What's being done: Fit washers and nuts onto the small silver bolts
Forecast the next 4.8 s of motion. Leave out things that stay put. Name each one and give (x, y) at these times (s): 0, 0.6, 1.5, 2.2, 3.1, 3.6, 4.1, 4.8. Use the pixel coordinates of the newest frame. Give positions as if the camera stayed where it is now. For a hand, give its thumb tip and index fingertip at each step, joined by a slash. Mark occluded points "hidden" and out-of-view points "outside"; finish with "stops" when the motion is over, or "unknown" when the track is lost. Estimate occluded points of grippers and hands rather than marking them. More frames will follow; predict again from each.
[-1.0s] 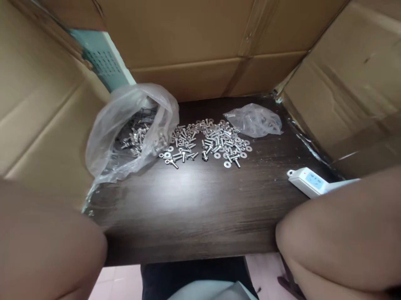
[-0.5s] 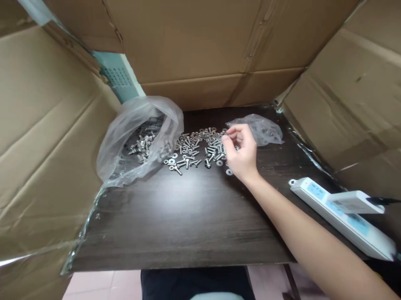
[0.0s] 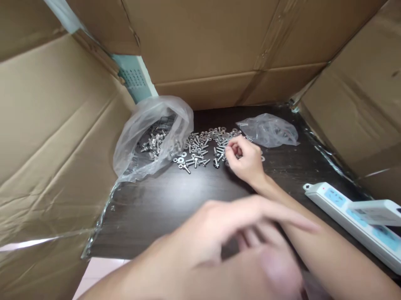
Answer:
small silver bolt: hidden (216, 162) (214, 162) (211, 158) (212, 154) (214, 152) (212, 154) (215, 155)
flat silver washer: hidden (235, 162) (217, 163) (213, 158) (213, 154) (214, 152) (212, 155) (216, 155)
right hand: (230, 148)/(230, 150) (236, 162)/(237, 165) (214, 163)/(212, 161) (212, 158)/(215, 157) (211, 160)/(214, 153) (214, 157)/(217, 154) (214, 159)/(214, 156) (217, 156)/(215, 152)

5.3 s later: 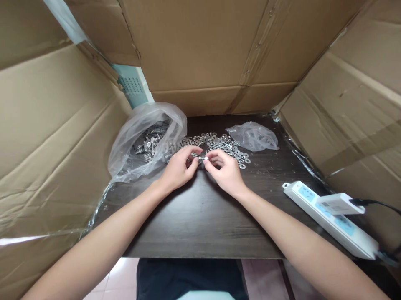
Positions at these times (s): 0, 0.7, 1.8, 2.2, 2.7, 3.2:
right hand: (204, 160)/(206, 159) (208, 157)/(208, 155) (201, 160)/(202, 161) (201, 164)/(201, 163) (201, 162)/(200, 163) (203, 159)/(202, 166)

